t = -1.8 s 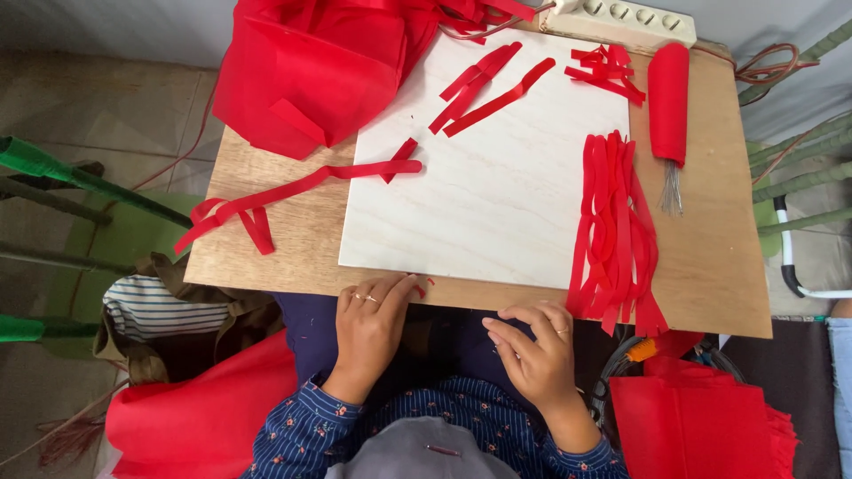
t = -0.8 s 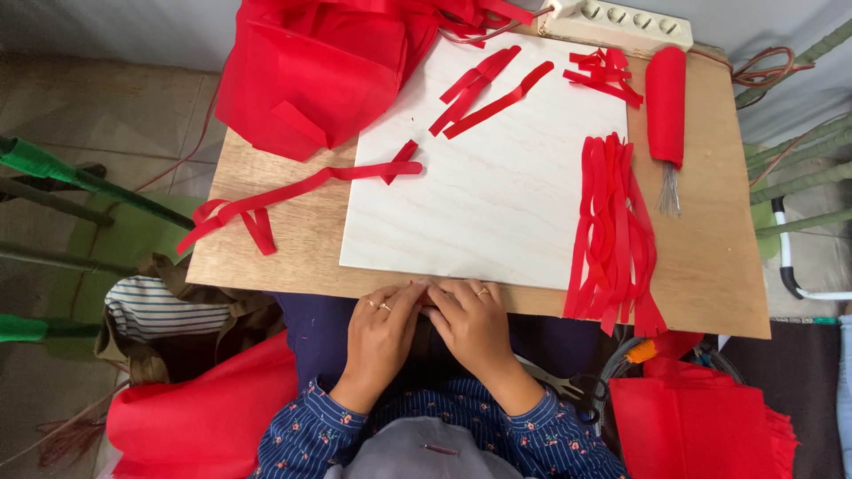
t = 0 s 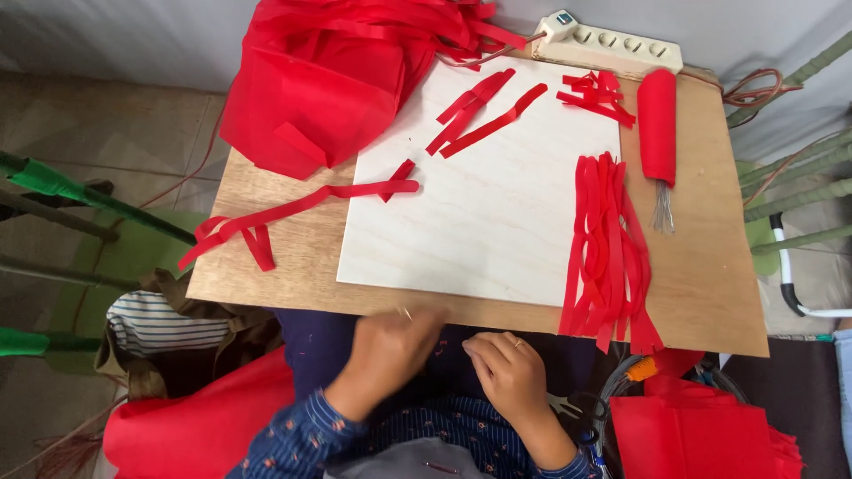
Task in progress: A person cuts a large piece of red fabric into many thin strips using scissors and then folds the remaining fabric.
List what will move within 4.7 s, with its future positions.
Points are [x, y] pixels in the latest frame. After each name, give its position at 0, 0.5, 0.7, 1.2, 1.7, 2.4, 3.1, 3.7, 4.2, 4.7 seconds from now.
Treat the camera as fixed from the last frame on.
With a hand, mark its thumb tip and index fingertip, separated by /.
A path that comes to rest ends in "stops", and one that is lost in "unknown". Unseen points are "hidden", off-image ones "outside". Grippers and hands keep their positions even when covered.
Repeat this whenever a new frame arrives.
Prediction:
red fabric strip: [398, 178] [413, 170] [419, 136] [507, 276] [496, 266] [506, 276] [439, 253] [411, 272] stops
left hand: [433, 322]/[443, 313] [412, 154]/[402, 159] [413, 117]/[411, 120] [499, 258]/[500, 248] [440, 266]/[440, 263] [385, 278]/[396, 268] [415, 183]/[412, 185] [415, 224]/[419, 222] stops
right hand: [470, 344]/[466, 347] [473, 355]/[471, 352] [484, 360]/[481, 356] [505, 288]/[515, 258] [552, 270]/[553, 260] [623, 268]/[632, 271] [470, 346]/[477, 348] [444, 174]/[467, 146] [455, 167]/[471, 153] [425, 177]/[448, 147]

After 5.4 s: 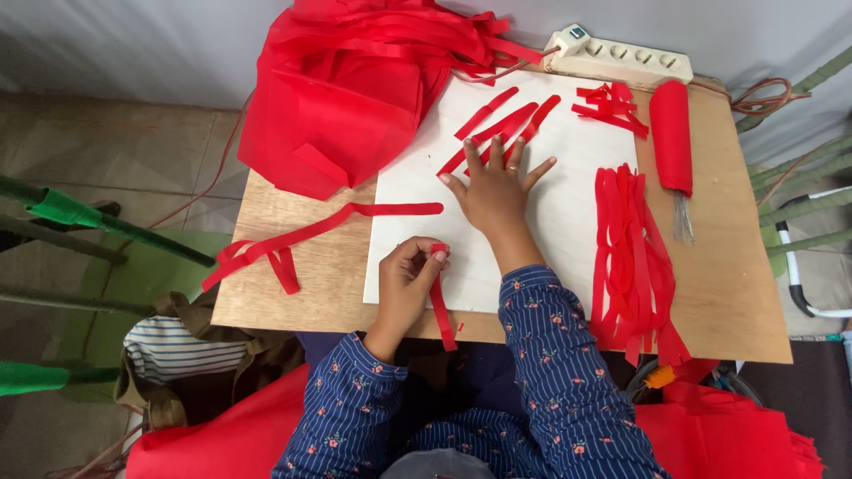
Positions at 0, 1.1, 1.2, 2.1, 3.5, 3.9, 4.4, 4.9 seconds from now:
black-handled scissors: hidden hidden hidden hidden [591, 427] [572, 465] [513, 419] [505, 410]
red fabric strip: [439, 298] [435, 302] [436, 305] [445, 289] [427, 359] [446, 344] [478, 353] [479, 353]
short folded red fabric strip: [486, 113] [476, 111] [458, 118] [457, 130] stops
left hand: [444, 252]/[447, 249] [441, 253]/[445, 251] [442, 253]/[444, 251] [456, 240]/[455, 237] [433, 332]/[435, 338] [450, 340]/[451, 350] [479, 357]/[478, 372] [480, 355]/[471, 377]
right hand: [451, 175]/[470, 143] [422, 164]/[445, 135] [409, 175]/[430, 144] [467, 226]/[459, 217] [596, 460]/[593, 418] outside/[555, 458] [513, 451]/[485, 400] [498, 439]/[480, 393]

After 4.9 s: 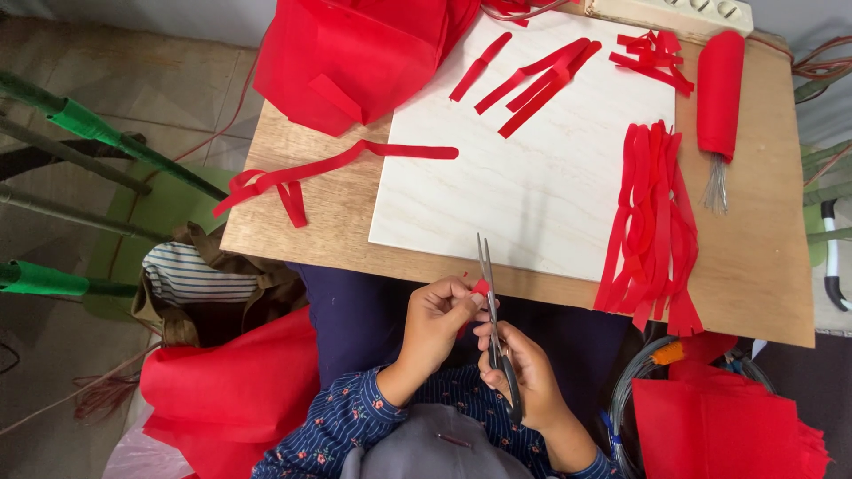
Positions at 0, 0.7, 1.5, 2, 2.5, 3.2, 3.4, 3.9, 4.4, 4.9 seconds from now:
black-handled scissors: [495, 335] [499, 347] [507, 365] [512, 372] [511, 374] [511, 369] [509, 371] [518, 358] [510, 266] [508, 230]
red fabric strip: [479, 291] [477, 299] [485, 308] [490, 311] [491, 307] [493, 309] [490, 312] [466, 269] [300, 167] [286, 96]
long red fabric strip: [335, 161] [335, 161] [335, 161] [335, 161] [335, 161] [335, 161] [335, 161] [335, 161] [322, 167] [227, 82]
left hand: [480, 293]/[468, 313] [481, 299]/[473, 311] [487, 313]/[482, 317] [488, 315]/[488, 320] [486, 306]/[482, 316] [490, 309]/[487, 317] [487, 311]/[488, 319] [462, 273]/[467, 281] [373, 152]/[377, 153] outside/[208, 38]
right hand: [489, 372]/[477, 332] [500, 385]/[482, 348] [509, 405]/[488, 365] [513, 415]/[493, 374] [516, 417]/[494, 373] [510, 411]/[494, 372] [514, 414]/[494, 373] [502, 396]/[505, 345] [520, 295]/[527, 244] [521, 255]/[520, 212]

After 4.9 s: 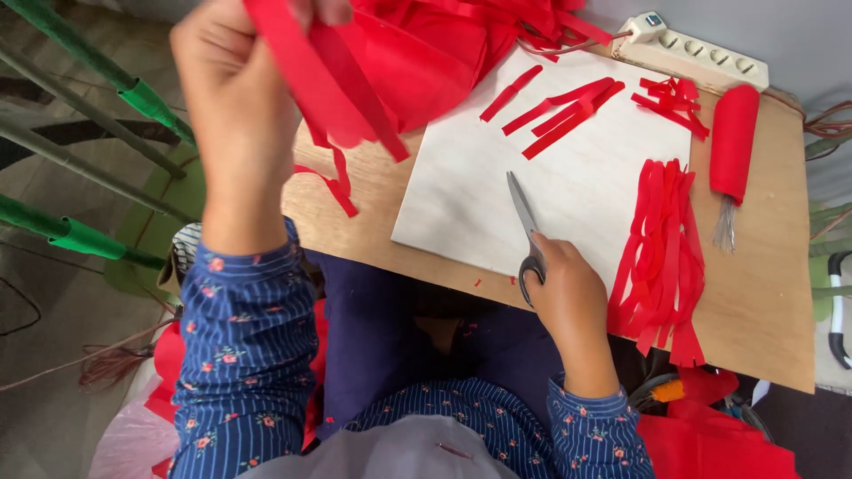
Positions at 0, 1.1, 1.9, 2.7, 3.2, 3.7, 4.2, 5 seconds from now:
red fabric strip: [362, 96] [476, 189] [499, 208] [489, 175] [458, 192] [410, 280] [428, 285] [412, 294]
long red fabric strip: [309, 80] [492, 206] [505, 213] [493, 179] [462, 194] [408, 282] [423, 290] [410, 296]
left hand: [312, 11]/[313, 42] [493, 110]/[505, 107] [513, 96]/[538, 102] [466, 21]/[451, 40] [343, 68]/[337, 104] [281, 237]/[285, 246] [414, 247]/[447, 232] [285, 232]/[304, 237]
right hand: [535, 271]/[537, 231] [482, 284]/[473, 294] [499, 289]/[484, 294] [502, 239]/[487, 254] [533, 249]/[529, 235] [507, 300]/[503, 284] [437, 303]/[430, 295] [478, 331]/[475, 316]

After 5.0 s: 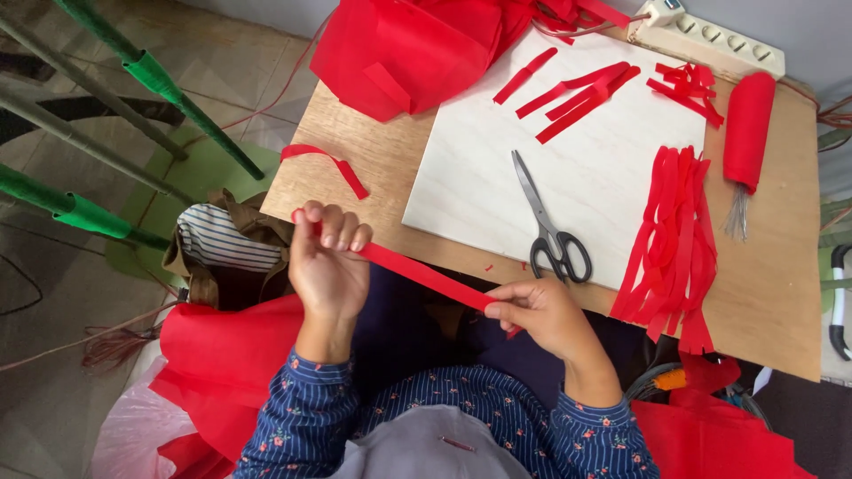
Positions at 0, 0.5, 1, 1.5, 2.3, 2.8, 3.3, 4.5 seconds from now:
black-handled scissors: [546, 226] [546, 226] [546, 226] [548, 219] [519, 313] [520, 275] [516, 267] [497, 205]
red fabric strip: [423, 275] [420, 268] [513, 287] [470, 260] [481, 219] [496, 237] [492, 232] [328, 247]
long red fabric strip: [423, 275] [420, 268] [513, 287] [470, 260] [481, 219] [496, 237] [492, 232] [328, 247]
left hand: [296, 209]/[315, 214] [275, 257]/[243, 229] [508, 293]/[516, 306] [475, 246]/[489, 268] [475, 218]/[483, 240] [494, 236]/[498, 261] [492, 231]/[494, 254] [338, 185]/[345, 175]
right hand: [488, 313]/[485, 299] [502, 286]/[496, 278] [512, 302]/[508, 293] [546, 264]/[566, 235] [530, 368]/[493, 330] [522, 318]/[497, 292] [512, 305]/[497, 285] [519, 240]/[519, 208]

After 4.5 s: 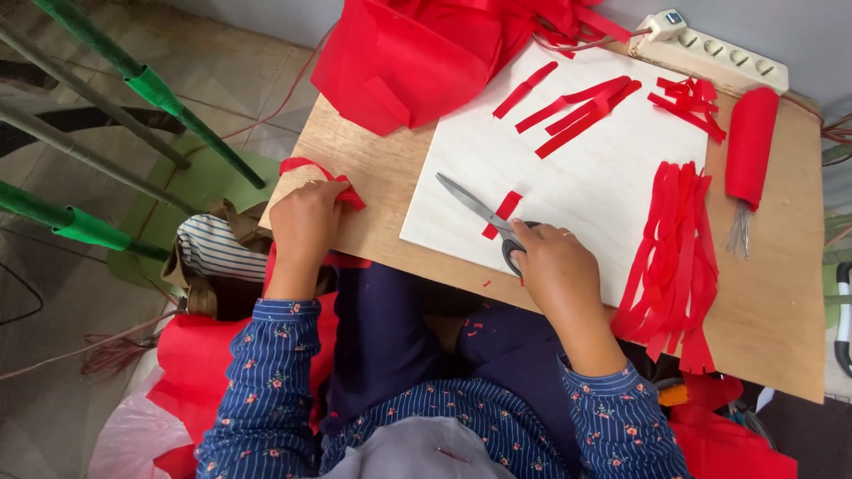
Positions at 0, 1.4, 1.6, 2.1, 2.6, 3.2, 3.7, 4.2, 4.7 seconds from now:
black-handled scissors: [495, 221] [513, 238] stops
red fabric strip: [326, 259] [476, 341] [467, 312] [462, 332] [452, 268] [497, 220] [532, 163] [559, 161] [497, 157]
long red fabric strip: [326, 259] [476, 341] [467, 312] [462, 332] [452, 268] [497, 220] [532, 163] [559, 161] [497, 157]
curled red fabric strip: [326, 174] [582, 473] [553, 367] [532, 288] [485, 316] [513, 244] [531, 178] [545, 180] [497, 157]
left hand: [337, 198]/[344, 187] [493, 274]/[513, 291] [487, 264]/[495, 282] [486, 295]/[502, 314] [457, 219]/[460, 226] [518, 151]/[536, 166] [565, 73]/[587, 87] [596, 17]/[619, 20] [470, 13]/[483, 10]
right hand: [517, 256]/[517, 224] outside/[633, 469] [614, 284]/[619, 272] [600, 272]/[609, 279] [504, 371]/[504, 371] [516, 292]/[528, 234] [508, 244]/[507, 236] [528, 264]/[522, 260] [522, 236]/[518, 209]

